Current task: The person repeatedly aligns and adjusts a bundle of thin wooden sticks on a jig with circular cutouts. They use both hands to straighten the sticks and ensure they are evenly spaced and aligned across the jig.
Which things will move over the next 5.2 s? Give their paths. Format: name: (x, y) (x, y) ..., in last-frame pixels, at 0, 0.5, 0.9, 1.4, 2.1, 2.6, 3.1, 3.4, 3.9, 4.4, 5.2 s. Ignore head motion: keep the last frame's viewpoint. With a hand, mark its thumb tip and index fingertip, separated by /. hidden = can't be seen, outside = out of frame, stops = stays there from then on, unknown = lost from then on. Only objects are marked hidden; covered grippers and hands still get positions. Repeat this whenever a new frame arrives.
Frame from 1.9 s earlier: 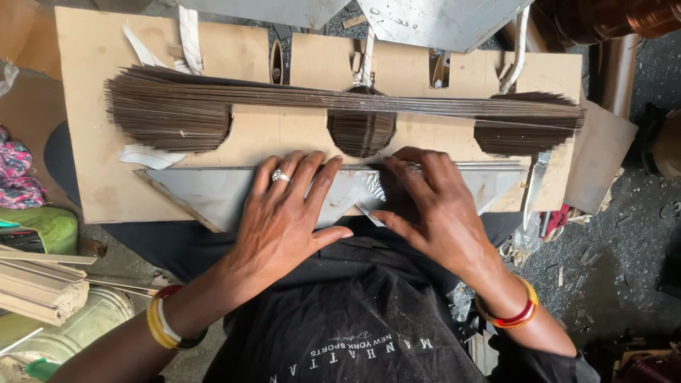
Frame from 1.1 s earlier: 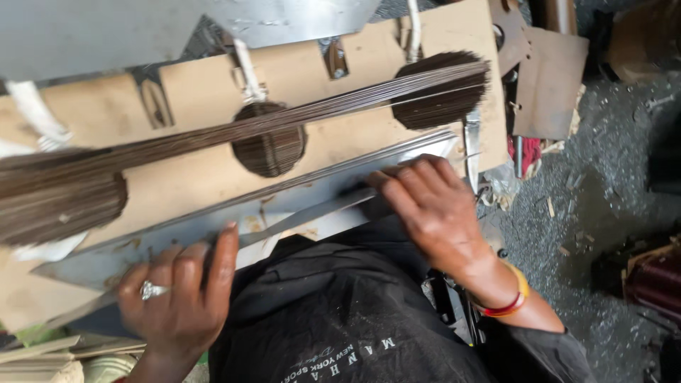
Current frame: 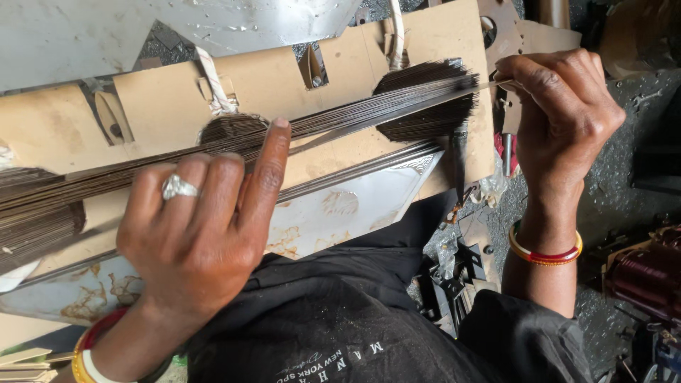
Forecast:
notched steel lamination sheet: (255, 162) (237, 151) (241, 149) (215, 150) hidden hidden hidden hidden hidden hidden hidden
notched steel lamination sheet: (268, 221) (268, 221) (268, 221) (268, 221) (268, 221) (268, 221) (250, 232) (302, 233) (203, 221) (163, 171) (180, 166)
left hand: (243, 154)/(278, 127) (215, 140)/(208, 151) (223, 147)/(218, 154) (229, 158)/(181, 71) (216, 157)/(190, 90) (264, 258)/(217, 206) (261, 263)/(214, 221) (273, 263)/(258, 255) outside outside outside
right hand: (521, 83)/(513, 73) (484, 92)/(470, 81) (485, 94)/(475, 84) (400, 132)/(422, 31) (343, 144)/(336, 50) (291, 253)/(279, 185) (299, 260)/(292, 198) (338, 222)/(346, 200) (331, 199)/(330, 185) (285, 159)/(287, 134) (288, 140)/(298, 130)

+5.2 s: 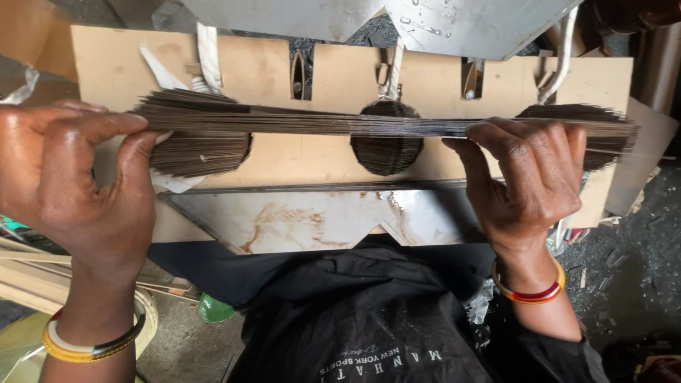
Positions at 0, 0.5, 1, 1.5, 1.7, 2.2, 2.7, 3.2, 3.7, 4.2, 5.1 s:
notched steel lamination sheet: (367, 133) (373, 130) (377, 127) (380, 123) (381, 125) (381, 128) (375, 123) (373, 123) hidden hidden hidden
notched steel lamination sheet: (372, 207) (372, 207) (372, 207) (372, 207) (372, 207) (372, 207) (372, 207) (372, 207) (372, 207) (375, 206) (404, 205)
left hand: (141, 147)/(130, 134) (161, 140)/(153, 145) (293, 140)/(289, 115) (404, 114)/(404, 115) (400, 117)/(404, 116) (405, 116)/(407, 115) (391, 95)/(418, 69) (351, 134)/(379, 36) (367, 158)/(399, 85) (361, 239)/(351, 178) (356, 209)/(376, 193)
right hand: (456, 139)/(479, 132) (445, 134)/(473, 129) (458, 133)/(475, 121) (463, 124)/(481, 118) (461, 129)/(479, 121) (461, 133)/(473, 126) (457, 130)/(485, 90) (465, 130)/(483, 76) (471, 142)/(500, 84) (398, 236)/(420, 186) (586, 194)/(576, 193)

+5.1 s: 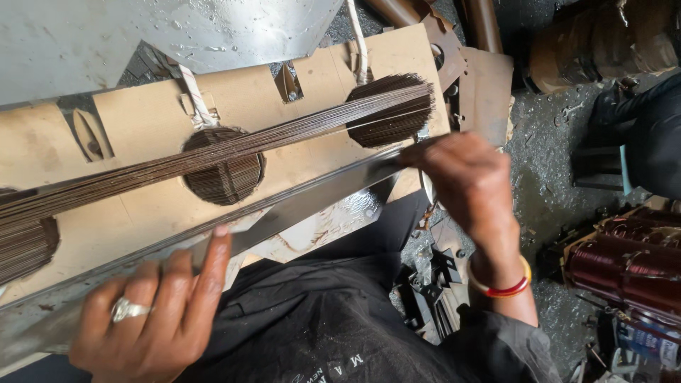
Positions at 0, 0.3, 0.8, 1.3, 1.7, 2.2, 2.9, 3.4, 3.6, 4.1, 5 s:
notched steel lamination sheet: (250, 229) (251, 172) (244, 170) (254, 166) (213, 175) (203, 171) (201, 163) hidden hidden hidden hidden
notched steel lamination sheet: (261, 245) (261, 245) (261, 245) (261, 245) (261, 245) (261, 245) (261, 245) (261, 245) (261, 245) (234, 222) (150, 183)
left hand: (197, 254)/(215, 229) (220, 189)/(241, 153) (229, 169)/(258, 135) (230, 160)/(270, 128) (221, 161)/(204, 168) (193, 156)/(190, 167) (217, 173)/(170, 69) (204, 184)/(183, 122) (257, 268)/(204, 196) (239, 265)/(191, 218) outside
right hand: (417, 153)/(409, 156) (463, 74)/(452, 75) (469, 88)/(456, 83) (475, 74)/(454, 80) (436, 88)/(430, 85) (426, 89)/(421, 88) (352, 150)/(349, 39) (315, 155)/(325, 63) (287, 259)/(284, 189) (277, 251)/(267, 190) (284, 169)/(291, 152)

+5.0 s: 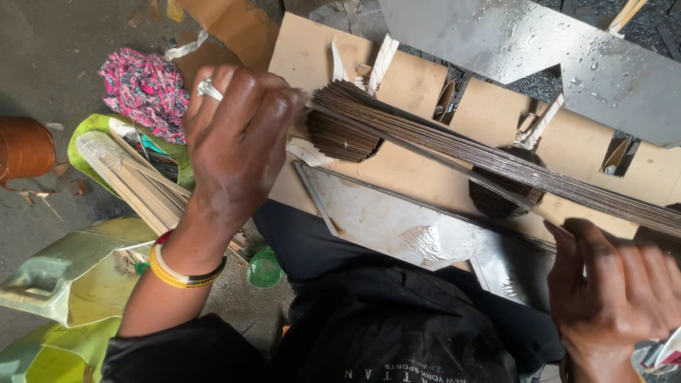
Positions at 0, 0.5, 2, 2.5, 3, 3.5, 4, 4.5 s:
notched steel lamination sheet: (468, 173) (472, 173) (487, 172) hidden hidden hidden hidden hidden
notched steel lamination sheet: (466, 238) (466, 238) (466, 238) (466, 238) (469, 244) (477, 259) (573, 223) (571, 217)
left hand: (295, 100)/(289, 105) (269, 96)/(272, 93) (451, 178)/(531, 90) (487, 270)/(533, 217) (445, 269)/(462, 215) (414, 242)/(439, 234) (584, 207)/(639, 212) (573, 207)/(643, 217)
right hand: (558, 232)/(577, 224) (543, 210)/(566, 193) (586, 211)/(633, 160) (517, 256)/(570, 223) (475, 275)/(521, 236) (664, 330)/(658, 324) outside outside

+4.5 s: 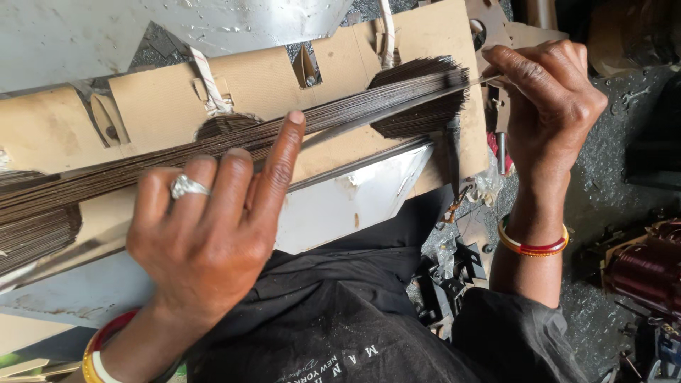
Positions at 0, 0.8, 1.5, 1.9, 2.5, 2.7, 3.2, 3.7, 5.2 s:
notched steel lamination sheet: (266, 154) (265, 161) (278, 162) (284, 145) (288, 142) (287, 141) (280, 152) (213, 156) (203, 156)
left hand: (239, 153)/(290, 124) (255, 158)/(280, 129) (272, 158)/(297, 120) (246, 162)/(263, 121) (265, 162)/(271, 106) (271, 161)/(274, 110) (244, 153)/(281, 126) (243, 144)/(225, 149) (204, 163)/(164, 66)
right hand: (495, 79)/(492, 55) (499, 75)/(496, 70) (516, 76)/(503, 69) (522, 88)/(524, 66) (455, 99)/(458, 102) (454, 99)/(459, 107) (450, 99)/(455, 105) (506, 64)/(505, 66) (384, 124)/(362, 47)

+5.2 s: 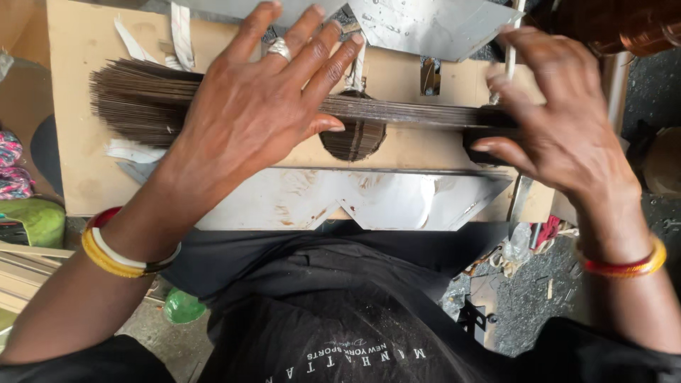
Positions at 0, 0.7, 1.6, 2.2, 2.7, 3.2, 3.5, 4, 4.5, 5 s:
notched steel lamination sheet: (338, 188) (338, 188) (333, 188) (332, 190) (336, 192) (346, 197) (314, 151) (308, 111) (328, 122) (330, 119)
left hand: (333, 125)/(353, 39) (327, 132)/(348, 47) (326, 221)/(316, 162) (328, 224)/(316, 162) (329, 219)/(316, 170) (310, 217)/(314, 192) (73, 108)/(75, 116) (45, 79)/(28, 71) (91, 128)/(101, 113) (346, 102)/(343, 101)
right hand: (484, 148)/(494, 81) (450, 158)/(405, 128) (355, 228)/(376, 166) (363, 225)/(379, 168) (360, 229)/(390, 173) (414, 195)/(412, 189) (407, 175)/(411, 164) (382, 137)/(395, 114) (412, 130)/(432, 126) (410, 129)/(434, 129)

